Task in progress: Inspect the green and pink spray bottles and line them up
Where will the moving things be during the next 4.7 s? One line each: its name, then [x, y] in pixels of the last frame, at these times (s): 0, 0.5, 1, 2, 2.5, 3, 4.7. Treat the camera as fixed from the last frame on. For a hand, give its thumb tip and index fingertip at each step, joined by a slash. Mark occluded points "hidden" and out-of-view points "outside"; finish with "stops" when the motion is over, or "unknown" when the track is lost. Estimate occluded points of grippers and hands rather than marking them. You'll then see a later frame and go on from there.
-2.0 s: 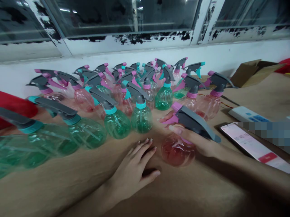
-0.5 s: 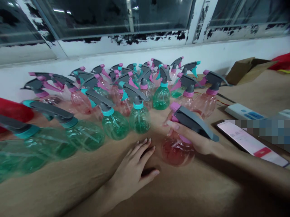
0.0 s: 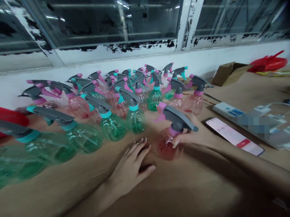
pink spray bottle with grey head: [171, 136] [167, 123] [156, 110] [156, 108] stops
pink spray bottle with grey head: [177, 99] [177, 99] [177, 99] [180, 107] [178, 145] [170, 158] hidden
left hand: [153, 167]/[150, 147] [153, 165]/[150, 147] [153, 165]/[150, 147] [175, 144]/[175, 129] [180, 165]/[167, 132] [181, 186]/[169, 151] [154, 174]/[152, 148]
right hand: [167, 144]/[163, 120] [164, 131]/[165, 112] [152, 112]/[157, 102] [178, 107]/[185, 100] [177, 159]/[177, 130] [158, 158]/[155, 141] unknown

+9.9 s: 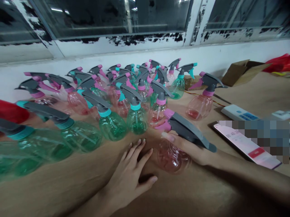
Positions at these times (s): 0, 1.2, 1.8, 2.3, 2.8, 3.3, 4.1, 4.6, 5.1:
pink spray bottle with grey head: [174, 146] [174, 147] [175, 147] [174, 149] [175, 149] [175, 149] [176, 150] [177, 149] [178, 152]
right hand: [164, 136]/[166, 148] [163, 136]/[158, 138] [162, 133]/[161, 136] [164, 140]/[159, 143] [163, 139]/[156, 136] [163, 139]/[156, 138] [165, 139]/[160, 140] [165, 150]/[157, 138] [171, 146]/[171, 145]

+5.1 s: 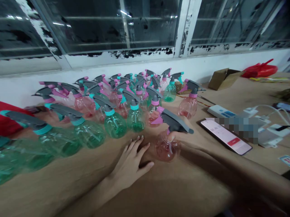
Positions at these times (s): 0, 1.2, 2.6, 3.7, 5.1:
pink spray bottle with grey head: [169, 139] [175, 110] [173, 104] stops
pink spray bottle with grey head: [190, 102] [190, 102] [189, 100] [138, 150] hidden
left hand: [151, 163]/[150, 145] [153, 160]/[154, 144] [175, 154]/[180, 143] [148, 164]/[140, 139] [138, 173]/[138, 147]
right hand: [163, 134]/[163, 134] [176, 113]/[178, 103] [187, 97]/[188, 96] [134, 155]/[135, 130] unknown

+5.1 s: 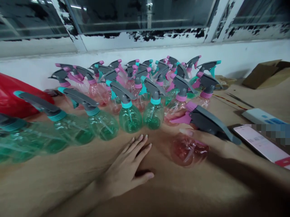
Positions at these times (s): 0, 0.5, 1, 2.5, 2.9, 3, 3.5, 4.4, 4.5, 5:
left hand: [152, 175]/[154, 146] [152, 173]/[153, 146] [152, 172]/[153, 146] [151, 171]/[153, 145] stops

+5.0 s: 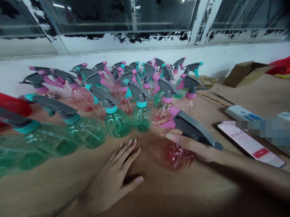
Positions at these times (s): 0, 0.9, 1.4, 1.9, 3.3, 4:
right hand: [170, 138]/[163, 141] [171, 138]/[164, 139] [170, 137]/[168, 140] [171, 139]/[161, 137] [168, 143]/[157, 137] [169, 145]/[155, 132]

